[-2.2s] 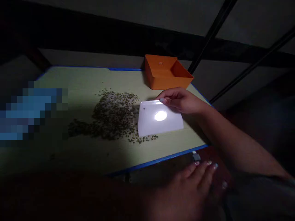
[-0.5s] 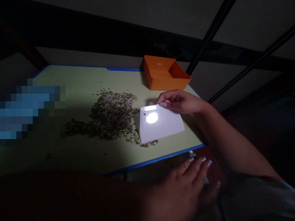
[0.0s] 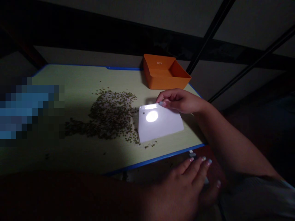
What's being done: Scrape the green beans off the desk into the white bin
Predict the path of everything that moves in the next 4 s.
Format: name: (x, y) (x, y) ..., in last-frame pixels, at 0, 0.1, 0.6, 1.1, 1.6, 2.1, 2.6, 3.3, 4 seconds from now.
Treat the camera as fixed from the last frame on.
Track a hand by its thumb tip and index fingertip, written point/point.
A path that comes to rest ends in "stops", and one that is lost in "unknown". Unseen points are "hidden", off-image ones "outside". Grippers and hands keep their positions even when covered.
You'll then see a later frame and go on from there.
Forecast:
white plastic scraper: (160, 122) (160, 119) (158, 124) (157, 114) (158, 121) (167, 111) (170, 116) (176, 118) (180, 121)
right hand: (160, 105)/(159, 108) (161, 102)/(160, 105) (157, 109)/(156, 110) (158, 100)/(158, 103) (157, 105)/(157, 108) (167, 97)/(169, 100) (167, 102)/(169, 104) (174, 104)/(175, 106) (178, 109)/(182, 110)

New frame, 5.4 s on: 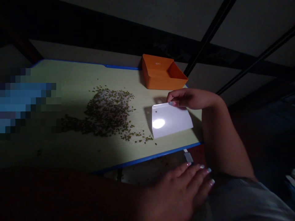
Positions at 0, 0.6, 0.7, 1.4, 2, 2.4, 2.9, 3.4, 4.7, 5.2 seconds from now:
white plastic scraper: (171, 119) (168, 120) (167, 120) (168, 124) (167, 129) (169, 131) (169, 133) (167, 134) (162, 128) (172, 119)
right hand: (171, 105)/(172, 108) (168, 105)/(170, 108) (167, 106)/(169, 108) (168, 110)/(170, 112) (169, 115)/(171, 117) (171, 120)/(175, 118) (170, 122)/(175, 119) (169, 123)/(172, 120) (165, 118)/(170, 116) (171, 106)/(174, 107)

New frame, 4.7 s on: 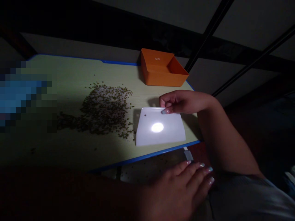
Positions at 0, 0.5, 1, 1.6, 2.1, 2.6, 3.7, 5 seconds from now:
white plastic scraper: (160, 126) (171, 116) (170, 122) (165, 119) (164, 123) (165, 120) (169, 126) (167, 120)
right hand: (164, 115)/(169, 113) (170, 103)/(174, 104) (172, 111)/(174, 111) (168, 109)/(172, 109) (166, 111)/(169, 111) (168, 110)/(172, 109) (168, 114)/(172, 113) (169, 110)/(173, 109)

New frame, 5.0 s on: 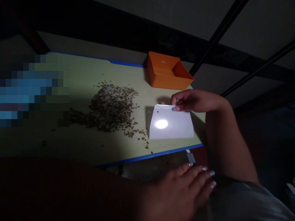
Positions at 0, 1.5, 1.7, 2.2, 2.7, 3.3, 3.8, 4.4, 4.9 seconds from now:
white plastic scraper: (171, 122) (167, 125) (169, 123) (168, 127) (165, 128) (164, 133) (164, 133) (167, 131) (172, 118)
right hand: (174, 111)/(178, 112) (170, 115)/(173, 114) (171, 113)/(174, 113) (170, 116)/(172, 115) (167, 117)/(170, 116) (166, 121)/(169, 120) (166, 122)/(169, 120) (172, 121)/(178, 118) (175, 110)/(181, 108)

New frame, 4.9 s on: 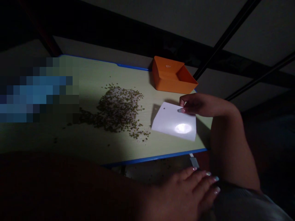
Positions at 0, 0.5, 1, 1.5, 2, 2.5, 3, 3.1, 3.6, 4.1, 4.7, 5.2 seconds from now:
white plastic scraper: (176, 121) (180, 100) (181, 108) (180, 109) (176, 114) (178, 119) (173, 117) (174, 116) (174, 115) (174, 110) (180, 92) (166, 112)
right hand: (180, 113)/(185, 112) (187, 93)/(191, 92) (185, 101)/(188, 99) (184, 102)/(186, 101) (180, 104)/(182, 104) (181, 109)/(184, 109) (178, 109)/(181, 108) (179, 108)/(182, 107) (179, 107)/(183, 106) (178, 104)/(181, 103) (188, 86)/(191, 88) (170, 102)/(174, 103)

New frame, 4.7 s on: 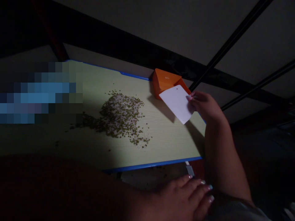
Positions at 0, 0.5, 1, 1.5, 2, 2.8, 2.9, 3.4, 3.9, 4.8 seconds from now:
white plastic scraper: (178, 103) (165, 121) (164, 130) (167, 133) (164, 133) (170, 130) (171, 131) (173, 131) (175, 133) (173, 134)
left hand: (203, 210)/(212, 196) (203, 209)/(211, 197) (205, 207)/(212, 195) (206, 209)/(212, 197) (205, 208)/(213, 197) (202, 210)/(212, 197) (203, 211)/(213, 196) (203, 212)/(214, 196) (202, 211)/(213, 196) outside/(211, 201)
right hand: (185, 98)/(188, 100) (169, 111)/(172, 112) (168, 119)/(171, 121) (170, 121)/(172, 122) (168, 121)/(169, 123) (174, 119)/(175, 121) (174, 120)/(175, 121) (176, 121)/(177, 121) (176, 121)/(177, 122) (176, 124)/(178, 124)

